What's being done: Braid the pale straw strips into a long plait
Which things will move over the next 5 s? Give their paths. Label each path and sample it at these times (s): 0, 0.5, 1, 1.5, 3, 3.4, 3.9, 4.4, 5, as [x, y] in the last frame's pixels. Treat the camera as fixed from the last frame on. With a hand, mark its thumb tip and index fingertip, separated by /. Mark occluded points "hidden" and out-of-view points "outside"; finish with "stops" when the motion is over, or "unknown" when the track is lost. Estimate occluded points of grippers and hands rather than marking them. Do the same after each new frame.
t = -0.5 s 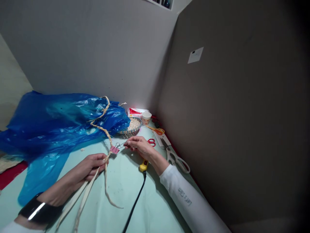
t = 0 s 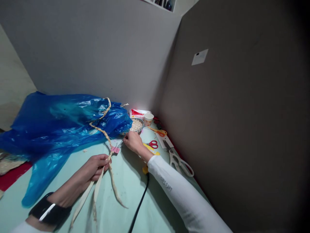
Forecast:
pale straw plait with loose strips: [110, 144] [110, 146] [110, 146] [111, 147] [111, 148] [109, 148] [112, 157] stops
pink binder clip: [115, 149] [116, 152] [115, 150] [116, 153] hidden [117, 153] [118, 157] stops
left hand: [115, 161]/[108, 163] [114, 162]/[108, 166] [114, 162]/[108, 166] [114, 164]/[107, 169] [115, 159]/[115, 164] [116, 162]/[108, 172] [119, 171]/[112, 179] [122, 173]/[117, 177] [122, 172]/[116, 177]
right hand: [124, 139]/[125, 140] [126, 148]/[124, 149] [122, 138]/[122, 140] [120, 142]/[122, 142] unknown

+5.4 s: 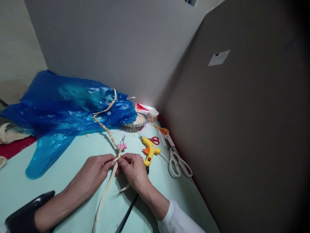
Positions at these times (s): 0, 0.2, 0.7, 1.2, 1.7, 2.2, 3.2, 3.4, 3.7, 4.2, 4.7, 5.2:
left hand: [117, 161]/[114, 171] [117, 162]/[112, 172] [114, 178]/[121, 175] [127, 160]/[121, 163] [123, 162]/[115, 169] [122, 163]/[118, 169] [113, 164]/[109, 174] [116, 167]/[115, 180] [112, 180]/[119, 181] [124, 161]/[122, 162] [124, 163]/[118, 168] [120, 163]/[117, 170]
right hand: [120, 161]/[114, 170] [120, 161]/[113, 170] [119, 161]/[115, 168] [121, 161]/[119, 168] [122, 171]/[121, 170] [121, 162]/[118, 164] [118, 162]/[116, 173] [118, 161]/[116, 173] [116, 165]/[116, 173] [115, 164]/[114, 172] [124, 169]/[122, 170] [115, 171]/[113, 170]

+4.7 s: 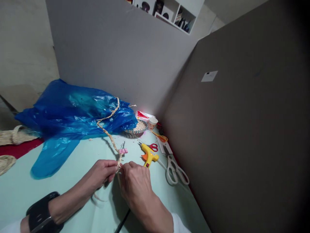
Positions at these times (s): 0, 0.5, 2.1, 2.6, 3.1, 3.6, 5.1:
left hand: [124, 167]/[118, 172] [121, 166]/[117, 173] [113, 169]/[109, 179] [124, 168]/[118, 174] unknown
right hand: [123, 172]/[121, 174] [115, 174]/[113, 173] [116, 167]/[114, 175] [123, 173]/[118, 181] [100, 198]/[103, 188] [117, 167]/[114, 173] [119, 177]/[110, 183]

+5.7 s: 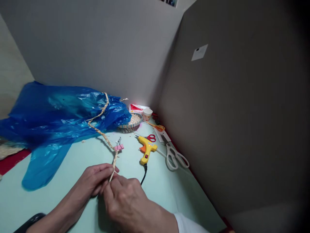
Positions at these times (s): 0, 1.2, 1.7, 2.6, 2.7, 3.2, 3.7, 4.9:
left hand: [117, 167]/[115, 175] [115, 175]/[114, 188] [118, 171]/[112, 173] [122, 173]/[115, 179] [120, 174]/[112, 182] [116, 177]/[108, 182] [119, 175]/[109, 182] [116, 190]/[105, 209]
right hand: [111, 195]/[108, 192] [117, 171]/[116, 182] [114, 171]/[112, 179] [124, 175]/[121, 177] [124, 175]/[123, 176] [114, 194]/[111, 190] [118, 173]/[121, 168] [113, 176]/[112, 183]

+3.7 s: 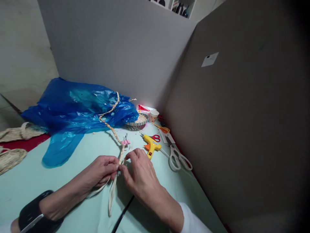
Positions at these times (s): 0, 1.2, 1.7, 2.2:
left hand: [125, 165]/[115, 170] [120, 178]/[109, 193] [130, 164]/[125, 168] [125, 168]/[121, 173]
right hand: [124, 163]/[126, 160] [119, 164]/[117, 171] [122, 168]/[119, 173] [132, 178]/[125, 177]

